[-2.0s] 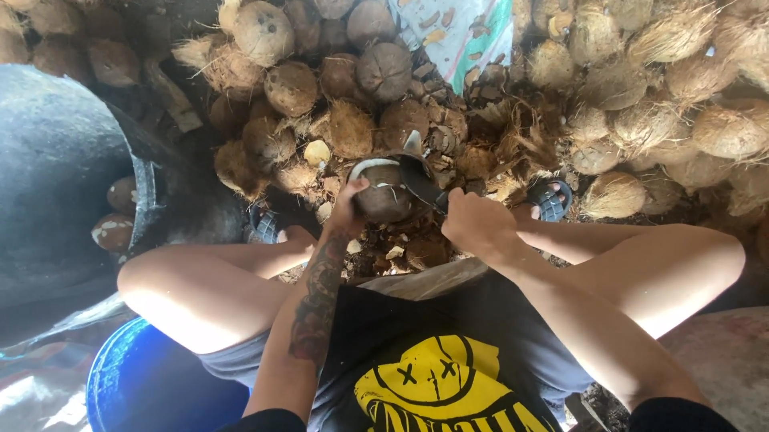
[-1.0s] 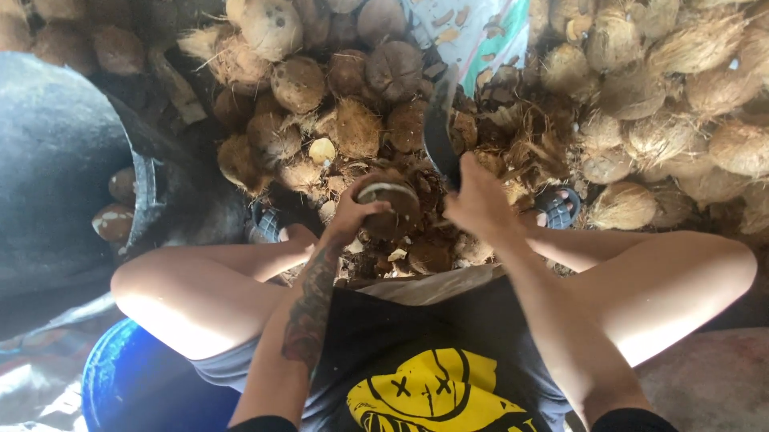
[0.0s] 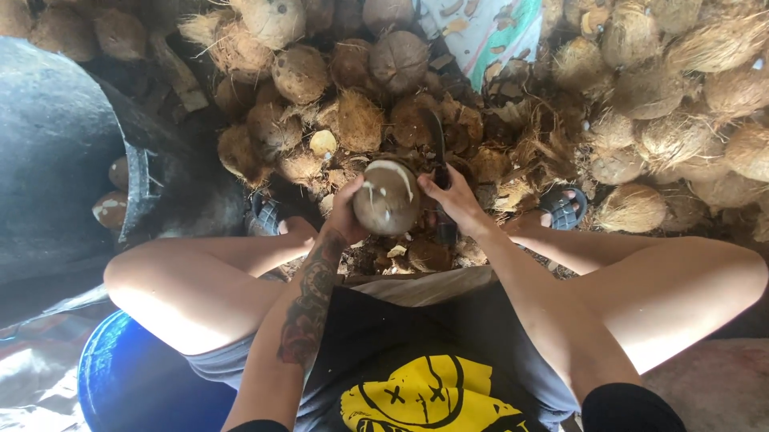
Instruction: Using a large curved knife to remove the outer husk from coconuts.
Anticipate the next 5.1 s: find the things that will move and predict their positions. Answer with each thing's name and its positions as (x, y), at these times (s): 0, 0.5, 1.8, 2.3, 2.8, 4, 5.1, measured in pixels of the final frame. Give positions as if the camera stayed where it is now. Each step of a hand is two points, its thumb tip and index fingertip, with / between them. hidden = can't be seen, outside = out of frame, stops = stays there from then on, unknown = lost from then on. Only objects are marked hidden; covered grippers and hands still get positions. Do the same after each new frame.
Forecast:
large curved knife: (439, 154) (462, 184) (516, 312) (451, 201) (456, 155) (421, 162) (421, 162)
brown coconut with white nicks: (387, 198) (353, 183) (361, 185) (348, 174) (367, 192) (361, 178) (389, 209)
fibrous husk piece: hidden (393, 193) (396, 199) (397, 188) (400, 188) (386, 145) (413, 175)
left hand: (359, 170)/(389, 173) (315, 156)/(352, 149) (332, 161)/(361, 157) (318, 164)/(349, 153) (323, 171)/(360, 159) (311, 153)/(367, 148) (363, 191)/(389, 174)
right hand: (418, 173)/(423, 182) (429, 219)/(438, 216) (428, 274)/(438, 276) (435, 243)/(439, 238) (460, 195)/(480, 162) (399, 186)/(415, 158) (390, 195)/(396, 156)

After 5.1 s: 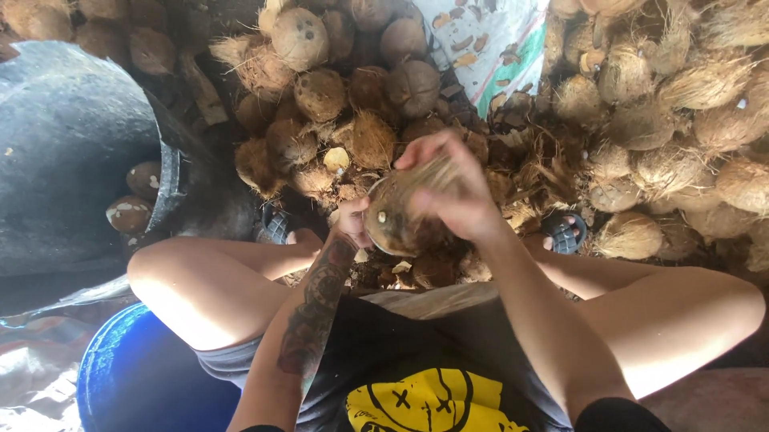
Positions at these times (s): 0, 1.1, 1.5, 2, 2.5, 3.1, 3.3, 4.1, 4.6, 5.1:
large curved knife: (431, 176) (431, 176) (431, 176) (428, 186) (437, 192) (458, 232) (425, 232) (440, 223) (608, 376) (416, 230)
brown coconut with white nicks: (402, 216) (373, 203) (381, 206) (380, 203) (378, 201) (378, 196) (379, 200) (376, 204) (372, 205) (371, 198)
fibrous husk piece: (439, 176) (559, 159) (552, 164) stops
left hand: (376, 200)/(401, 186) (340, 184)/(368, 176) (341, 177)/(377, 177) (347, 183)/(378, 180) (351, 175)/(379, 177) (354, 172)/(380, 175) (352, 173)/(381, 172) (342, 178)/(377, 177) (345, 183)/(373, 178) (338, 181)/(366, 172)
right hand: (410, 198)/(416, 164) (538, 173)/(582, 167) (417, 198)/(419, 187) (436, 239)/(456, 218) (452, 239)/(462, 219) (438, 277)/(435, 276) (434, 280)/(436, 286) (446, 280)/(449, 281) (461, 320)/(466, 321) (412, 300)/(418, 305)

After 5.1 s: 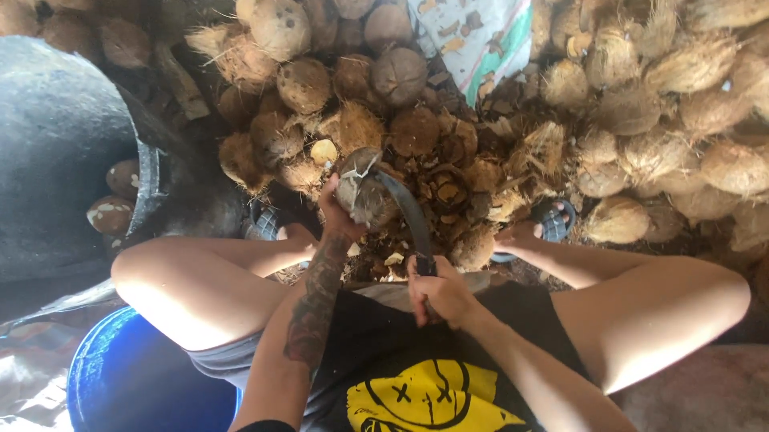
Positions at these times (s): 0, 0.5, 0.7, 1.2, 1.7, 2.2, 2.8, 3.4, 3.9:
large curved knife: (412, 222) (423, 231) (441, 214) (464, 194) (550, 179) (538, 183) (460, 176) (539, 326) (446, 212)
brown coconut with white nicks: (365, 190) (369, 197) (374, 194) (387, 169) (429, 157) (430, 168) stops
white coconut flesh cap: hidden hidden hidden (430, 200) (510, 168) (499, 169) (400, 184) (375, 206) (376, 195)
left hand: (332, 173)/(360, 163) (347, 168)/(368, 169) (353, 167)/(361, 171) (384, 146)/(381, 142) (445, 164)/(417, 138) (423, 157)/(399, 157) (400, 169)/(412, 153) (368, 206)/(377, 204) (373, 200)/(383, 184)
right hand: (409, 292)/(415, 297) (431, 273)/(433, 282) (427, 260)/(430, 267) (459, 195)/(445, 206) (537, 181)/(513, 181) (520, 182)/(502, 178) (435, 224)/(433, 205) (446, 295)/(453, 303) (443, 274)/(442, 280)

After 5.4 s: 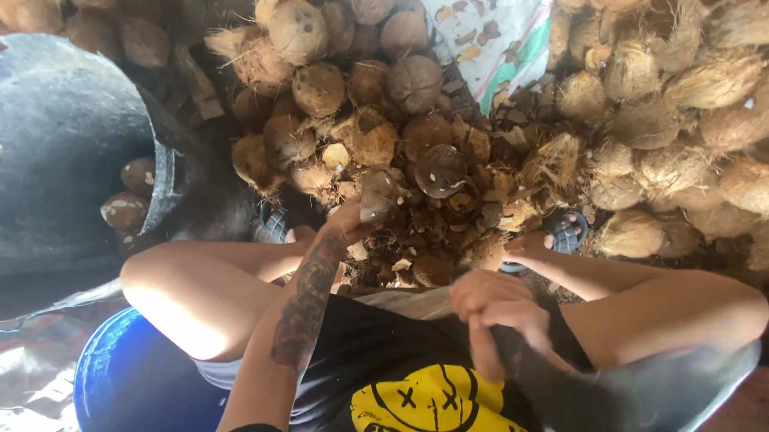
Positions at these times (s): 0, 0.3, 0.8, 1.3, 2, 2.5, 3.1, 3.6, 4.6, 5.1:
large curved knife: (589, 390) (439, 232) (416, 237) (527, 296) (567, 356) (491, 208) (499, 140) (485, 142) (485, 142) hidden
brown coconut with white nicks: (441, 170) (441, 170) (441, 170) (441, 170) (441, 170) (441, 170) (441, 170) (440, 169) (415, 186) (332, 157)
white coconut flesh cap: (377, 198) (386, 219) (383, 201) (384, 190) (383, 198) (379, 193) (386, 203) (374, 209) (393, 190) (325, 148)
left hand: (381, 198)/(384, 196) (395, 205)/(398, 187) (390, 208)/(391, 202) (389, 190)/(388, 184) (384, 189)/(383, 180) (383, 184)/(379, 172) (383, 199)/(375, 179) (357, 196)/(359, 188) (391, 182)/(378, 168) (310, 147)/(290, 137)
right hand: (506, 321)/(467, 314) (445, 281)/(446, 288) (435, 278)/(438, 286) (449, 311)/(455, 327) (456, 297)/(461, 294) (456, 274)/(458, 288) (482, 182)/(499, 165) (445, 169)/(463, 157) (430, 141)/(399, 152) (326, 161)/(327, 122)

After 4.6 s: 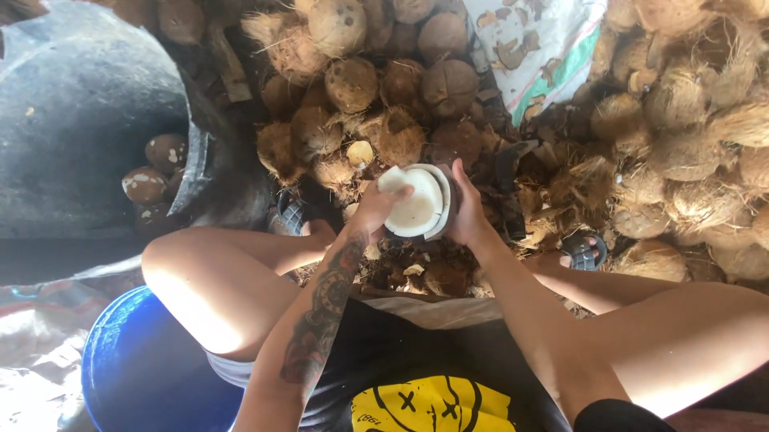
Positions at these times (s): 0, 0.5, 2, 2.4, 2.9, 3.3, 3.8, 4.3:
large curved knife: (507, 170) hidden hidden hidden (505, 145) (519, 168) (552, 180) (537, 177)
brown coconut with white nicks: (437, 202) (352, 167) (193, 217) (149, 164) stops
white coconut flesh cap: (411, 200) (341, 157) (197, 211) (133, 145) stops
hairy brown coconut: (447, 278) (447, 278) (447, 278) (447, 278) (447, 278) (447, 278) (429, 243) (426, 235)
left hand: (412, 193)/(399, 177) (341, 150)/(320, 137) (173, 309)/(156, 306) (156, 241)/(140, 232) (394, 176)/(384, 162) (392, 225)/(385, 226) (433, 257)/(398, 256) (433, 269)/(399, 257)
right hand: (459, 160)/(425, 165) (354, 166)/(360, 127) (194, 193)/(199, 180) (396, 151)/(395, 146) (498, 192)/(519, 170) (509, 177)/(515, 172) (542, 204)/(538, 190) (530, 206)/(525, 194)

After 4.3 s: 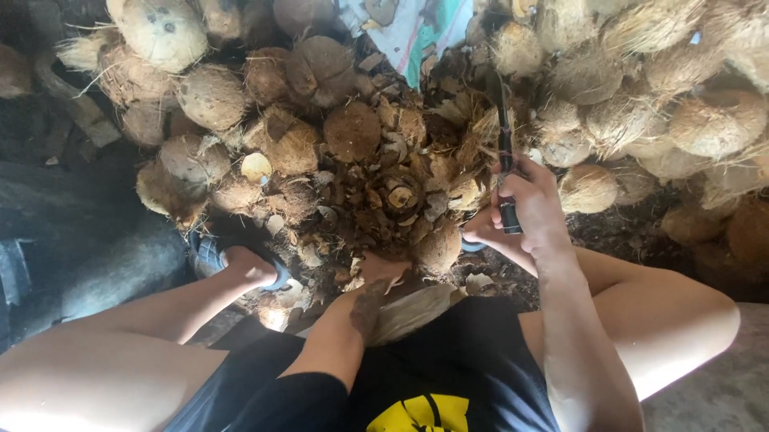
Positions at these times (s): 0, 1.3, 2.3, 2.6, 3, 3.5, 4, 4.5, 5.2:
large curved knife: (503, 144) (429, 272) outside (342, 292) (360, 321) (450, 410) (408, 180) (417, 171) (394, 182)
hairy brown coconut: (387, 258) (199, 398) (243, 343) (238, 346) (220, 346) (235, 336) (170, 420) outside outside
left hand: (413, 265)/(372, 258) (200, 220)/(273, 181) (270, 213)/(293, 209) (270, 214)/(297, 203) (246, 218)/(279, 208) (251, 211)/(276, 214) (248, 236)/(292, 210) (258, 235)/(303, 246) (339, 253)/(349, 219)
right hand: (504, 189)/(493, 171) (390, 273)/(390, 264) (371, 382)/(373, 379) (365, 327)/(366, 328) (373, 320)/(369, 329) (369, 331)/(372, 332) (402, 227)/(414, 212) (409, 202)/(427, 183) (306, 292)/(337, 314)

